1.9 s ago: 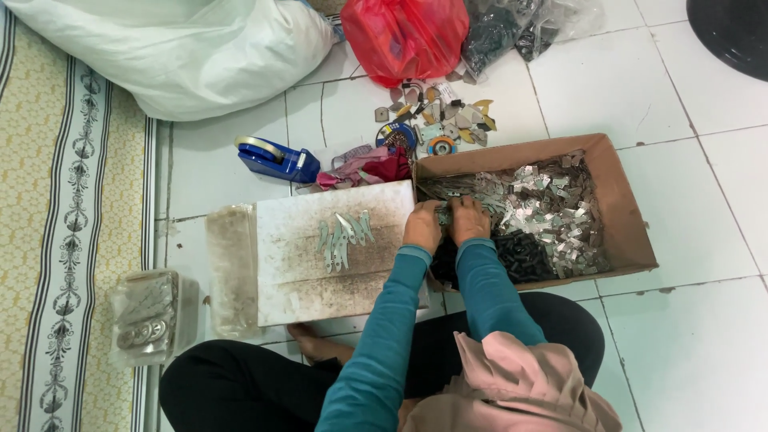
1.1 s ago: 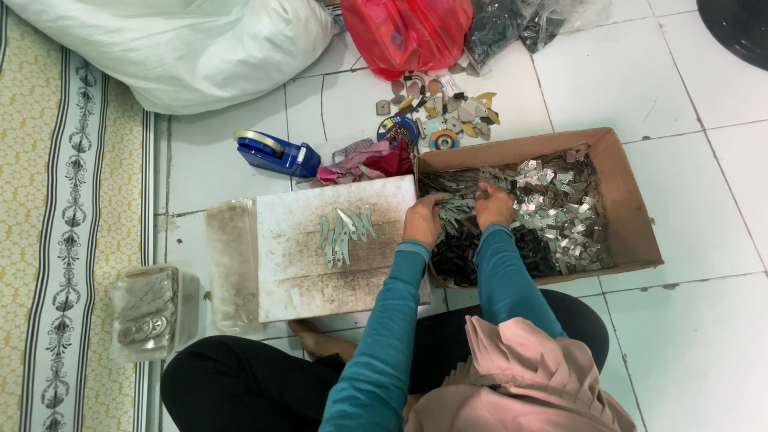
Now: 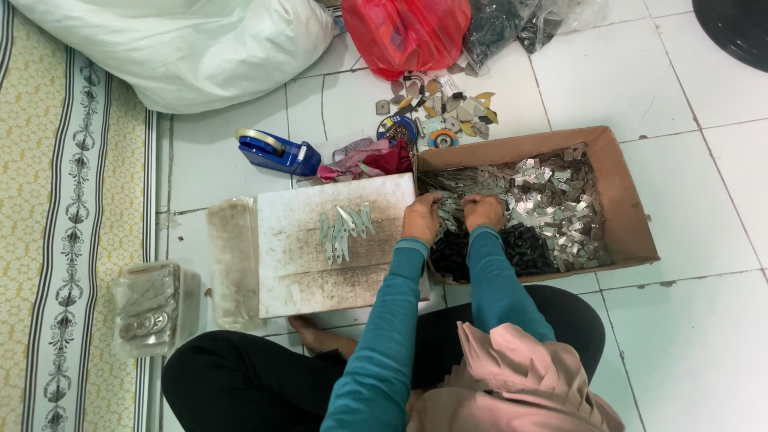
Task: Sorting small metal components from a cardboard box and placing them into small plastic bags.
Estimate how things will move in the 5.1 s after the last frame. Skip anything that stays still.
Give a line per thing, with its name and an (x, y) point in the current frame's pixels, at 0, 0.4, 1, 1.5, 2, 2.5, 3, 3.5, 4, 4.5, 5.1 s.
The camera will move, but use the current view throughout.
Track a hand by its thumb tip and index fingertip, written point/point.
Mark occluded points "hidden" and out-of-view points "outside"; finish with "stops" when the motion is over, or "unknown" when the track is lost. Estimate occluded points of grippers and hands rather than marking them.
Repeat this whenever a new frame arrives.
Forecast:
flat silver metal blade: hidden (419, 170) (359, 238) hidden hidden hidden hidden hidden hidden hidden hidden
flat silver metal blade: hidden hidden hidden hidden hidden hidden hidden hidden (455, 195) (460, 181) (423, 179)
left hand: (432, 207)/(440, 195) (414, 194)/(420, 194) (343, 254)/(343, 251) (382, 225)/(384, 217) (438, 211)/(438, 203) (437, 198)/(440, 188) (434, 198)/(438, 189) (434, 197)/(439, 188) (431, 197)/(437, 187) (435, 195)/(440, 186) (416, 195)/(417, 200)
right hand: (465, 199)/(464, 201) (418, 180)/(421, 172) (356, 246)/(355, 236) (389, 203)/(387, 194) (462, 208)/(456, 202) (459, 200)/(457, 194) (457, 202)/(459, 207) (441, 217)/(444, 213) (458, 190)/(459, 189) (462, 176)/(463, 176) (423, 178)/(423, 174)

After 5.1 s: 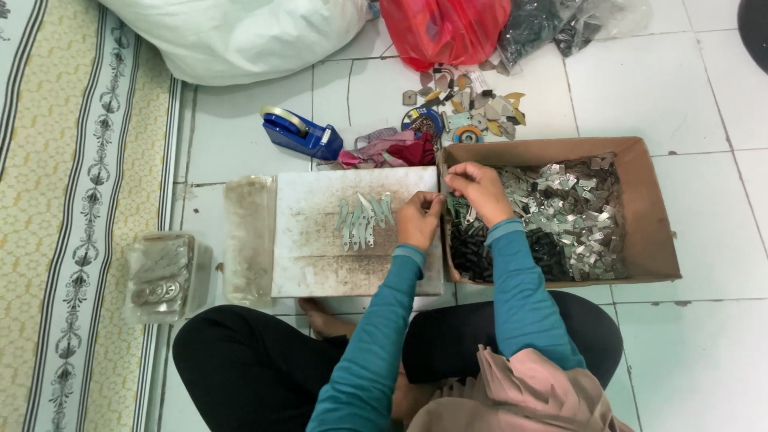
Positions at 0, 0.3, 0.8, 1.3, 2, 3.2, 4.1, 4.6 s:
small clear plastic bag: hidden hidden hidden hidden (251, 214) (223, 219) (295, 248) (285, 257)
flat silver metal blade: (445, 180) (385, 207) stops
left hand: (436, 195)/(436, 200) (381, 238)/(378, 243) (373, 245)/(368, 248) (373, 249)/(372, 250) (241, 246)/(240, 243) (205, 235)/(213, 230) (258, 236)/(240, 224) (322, 292)/(318, 288)
right hand: (447, 179)/(446, 175) (384, 220)/(385, 216) (373, 231)/(383, 226) (374, 231)/(383, 228) (248, 271)/(244, 266) (234, 273)/(238, 260) (335, 260)/(337, 264) (315, 286)/(320, 288)

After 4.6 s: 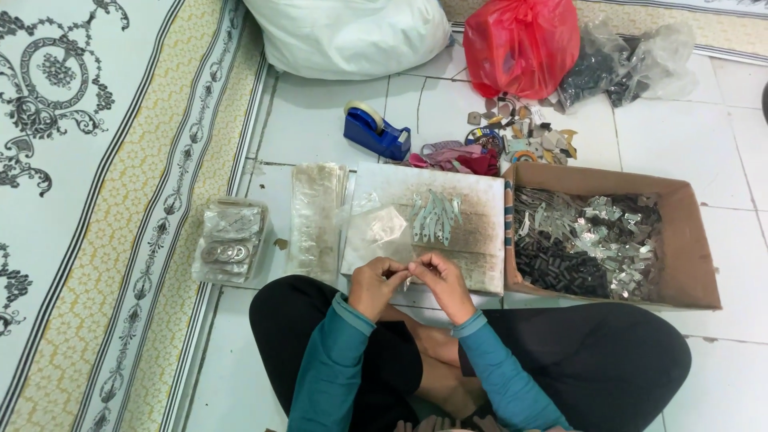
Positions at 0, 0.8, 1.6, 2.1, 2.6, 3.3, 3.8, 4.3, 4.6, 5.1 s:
small clear plastic bag: (382, 234) (401, 246) (399, 245) (412, 242) (418, 233) (421, 194) (408, 193) (406, 193) (396, 206) (412, 208)
flat silver metal blade: (456, 208) (451, 202) (446, 204) (460, 208) (424, 227) hidden hidden hidden hidden hidden
left hand: (411, 272)/(406, 268) (394, 265)/(392, 264) (399, 266)/(395, 264) (407, 245)/(404, 245) (416, 230)/(414, 231) (406, 177)/(400, 178) (401, 180)/(394, 180) (397, 190)/(392, 189) (390, 201)/(386, 199) (406, 200)/(402, 198)
right hand: (408, 264)/(411, 267) (447, 208)/(459, 205) (452, 210)/(454, 207) (453, 209)/(461, 204) (425, 234)/(432, 231) (469, 170)/(457, 151) (474, 185)/(468, 175) (443, 231)/(448, 228) (441, 231)/(445, 227) (442, 227)/(448, 214)

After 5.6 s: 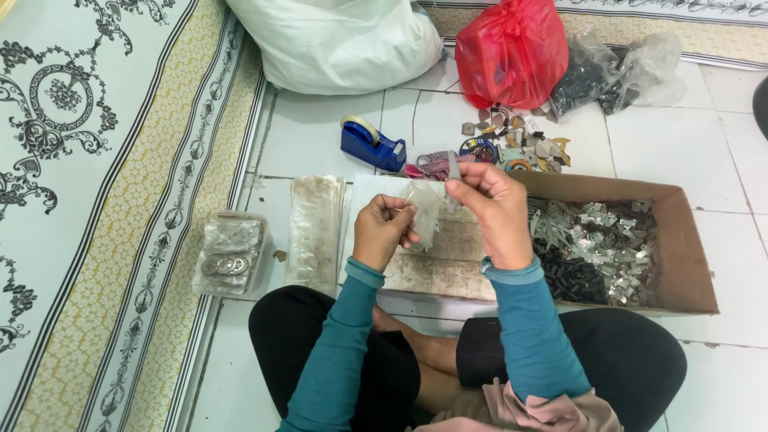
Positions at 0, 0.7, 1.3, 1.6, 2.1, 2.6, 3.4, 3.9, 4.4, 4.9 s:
small clear plastic bag: (421, 210) (421, 217) (419, 185) (398, 194) (396, 189) (407, 190) (406, 199) (418, 194) (414, 194) (395, 206)
flat silver metal blade: (454, 166) (428, 209) hidden hidden hidden hidden hidden hidden hidden hidden
small bunch of silver metal blades: hidden hidden hidden hidden (426, 227) (431, 224) (445, 204) (414, 187) hidden hidden
small bunch of silver metal blades: hidden hidden hidden hidden hidden hidden hidden (418, 239) (418, 239) (420, 222)
left hand: (411, 210)/(408, 209) (413, 198)/(410, 199) (407, 184)/(401, 183) (386, 180)/(380, 183) (385, 179)/(378, 181) (395, 182)/(388, 182) (392, 195)/(389, 193) (407, 197)/(404, 195) (389, 186)/(385, 185) (381, 198)/(376, 198)
right hand: (441, 182)/(449, 166) (436, 221)/(437, 224) (429, 155)/(421, 144) (447, 174)/(447, 166) (424, 235)/(437, 221) (429, 227)/(440, 217) (440, 203)/(448, 192) (425, 191)/(429, 165) (444, 167)/(442, 158) (419, 222)/(432, 217)

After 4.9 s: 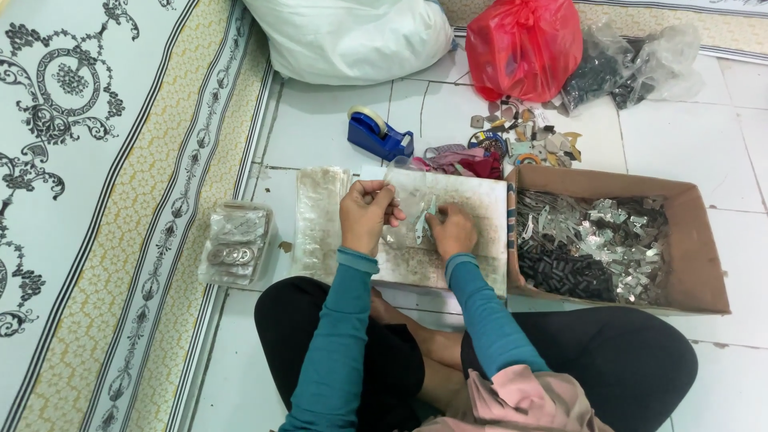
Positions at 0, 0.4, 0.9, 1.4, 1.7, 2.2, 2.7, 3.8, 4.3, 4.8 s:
small clear plastic bag: (406, 197) (403, 194) (407, 189) (408, 193) (407, 195) (418, 189) (422, 184) (410, 194) (409, 198) (408, 200)
small bunch of silver metal blades: (430, 214) (425, 213) (428, 218) (452, 168) (417, 170) (405, 182) hidden hidden hidden hidden
left hand: (391, 188)/(386, 188) (388, 182)/(384, 182) (389, 182)/(384, 183) (393, 186)/(389, 185) (396, 186)/(392, 185) (403, 178)/(400, 177) (398, 175)/(393, 174) (391, 179)/(385, 179) (389, 185)/(386, 185) (388, 191)/(385, 191)
right hand: (428, 214)/(441, 210) (426, 211)/(435, 209) (431, 207)/(434, 202) (464, 157)/(466, 150) (426, 161)/(428, 158) (418, 177)/(425, 173) (453, 162)/(451, 152) (432, 219)/(428, 225) (434, 233)/(436, 227) (427, 202)/(425, 200)

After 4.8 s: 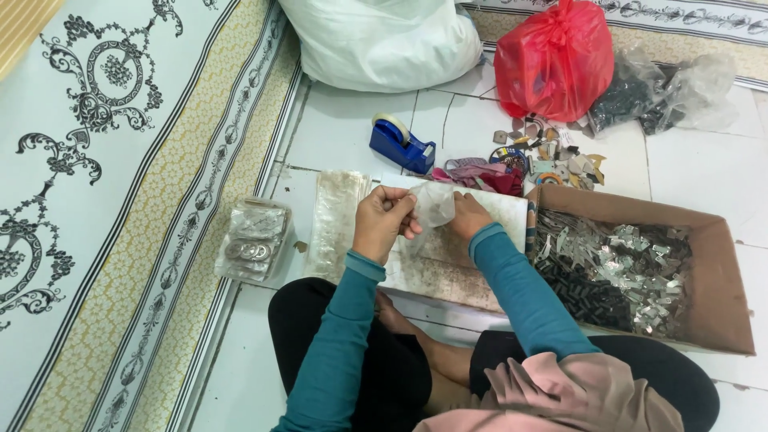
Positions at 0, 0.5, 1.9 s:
left hand: (413, 198)/(409, 197) (412, 198)/(407, 196) (432, 189)/(427, 188)
right hand: (446, 212)/(444, 209) (457, 223)/(458, 218) (450, 201)/(457, 193)

